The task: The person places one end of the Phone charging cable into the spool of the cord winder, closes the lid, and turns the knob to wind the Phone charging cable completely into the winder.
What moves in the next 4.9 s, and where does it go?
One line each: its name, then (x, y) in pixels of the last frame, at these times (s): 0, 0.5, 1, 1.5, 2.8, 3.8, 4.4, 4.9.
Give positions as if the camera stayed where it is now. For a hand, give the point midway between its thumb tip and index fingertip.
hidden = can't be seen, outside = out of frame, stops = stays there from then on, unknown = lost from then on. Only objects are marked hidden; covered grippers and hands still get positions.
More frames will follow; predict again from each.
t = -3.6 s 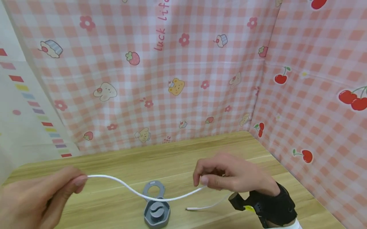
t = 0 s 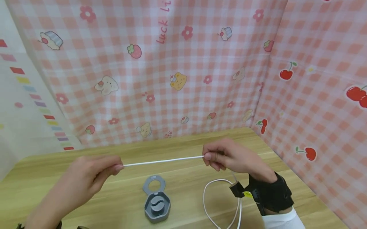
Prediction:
white phone charging cable: (169, 160) (163, 173) (153, 197) (154, 204) (234, 187) stops
left hand: (127, 169) (147, 179) (145, 199) (144, 205) (159, 202) (161, 206) stops
right hand: (204, 161) (173, 175) (161, 193) (161, 197) (159, 201) (166, 198) (166, 196) (171, 200)

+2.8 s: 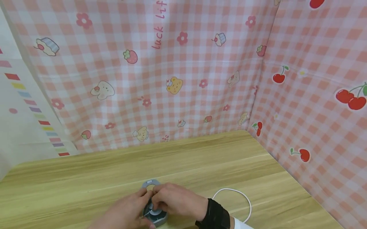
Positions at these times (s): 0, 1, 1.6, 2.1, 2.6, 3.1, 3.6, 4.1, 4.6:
white phone charging cable: (231, 190) (230, 189) (230, 189) (231, 189) (230, 189) (166, 209) (163, 210) (167, 194) (177, 178)
gray hexagonal cord winder: (155, 212) (154, 212) (154, 211) (156, 211) (155, 211) (153, 211) (152, 212) (156, 198) (157, 182)
left hand: (156, 207) (158, 210) (158, 209) (158, 209) (157, 208) (155, 200) (144, 209) (149, 198) (149, 174)
right hand: (156, 205) (162, 202) (163, 200) (168, 204) (167, 200) (170, 201) (160, 208) (160, 194) (163, 178)

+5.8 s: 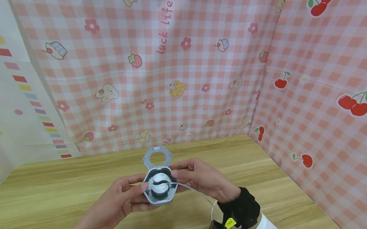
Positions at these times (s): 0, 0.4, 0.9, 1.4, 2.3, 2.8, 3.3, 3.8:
white phone charging cable: (186, 186) (198, 210) (196, 199) (213, 217) (236, 195) (213, 209) (148, 167) (141, 150)
gray hexagonal cord winder: (160, 186) (172, 207) (169, 197) (159, 186) (161, 182) (168, 179) (176, 158) (168, 116)
left hand: (154, 180) (165, 196) (163, 187) (151, 172) (156, 175) (151, 177) (140, 198) (140, 213)
right hand: (168, 169) (172, 163) (172, 158) (167, 176) (159, 175) (162, 175) (170, 154) (162, 116)

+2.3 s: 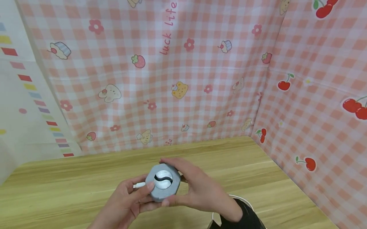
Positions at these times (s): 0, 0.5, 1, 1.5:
white phone charging cable: (238, 198) (214, 211) (150, 167) (143, 150)
gray hexagonal cord winder: (163, 183) (170, 180) (178, 159) (171, 117)
left hand: (158, 176) (153, 178) (142, 198) (141, 213)
right hand: (161, 176) (164, 176) (173, 155) (165, 117)

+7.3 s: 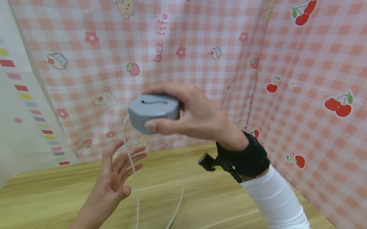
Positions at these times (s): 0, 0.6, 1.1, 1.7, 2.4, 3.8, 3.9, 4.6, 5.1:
white phone charging cable: (134, 172) (182, 208) (181, 211) (182, 201) (192, 207) (141, 216) (141, 216) (131, 214) (122, 212)
gray hexagonal cord winder: (153, 113) (160, 177) (156, 181) (150, 178) (152, 173) (150, 181) (152, 181) (149, 184) (146, 183)
left hand: (130, 159) (150, 177) (148, 181) (140, 177) (146, 169) (152, 177) (153, 177) (150, 177) (145, 175)
right hand: (148, 118) (154, 171) (152, 175) (160, 176) (161, 165) (155, 175) (157, 173) (154, 183) (153, 181)

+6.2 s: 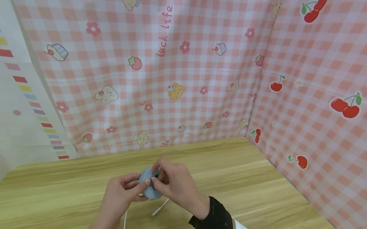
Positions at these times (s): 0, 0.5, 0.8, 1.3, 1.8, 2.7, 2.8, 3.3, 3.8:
white phone charging cable: (126, 216) (119, 212) (130, 210) (123, 209) (125, 212) (113, 221) (113, 220) (138, 213) (120, 218)
gray hexagonal cord winder: (150, 183) (147, 202) (153, 186) (148, 183) (152, 189) (151, 200) (151, 201) (152, 183) (150, 193)
left hand: (150, 173) (150, 187) (152, 177) (149, 175) (152, 179) (150, 187) (151, 188) (152, 179) (149, 183)
right hand: (153, 173) (153, 197) (154, 179) (152, 180) (154, 185) (153, 194) (154, 195) (158, 178) (153, 192)

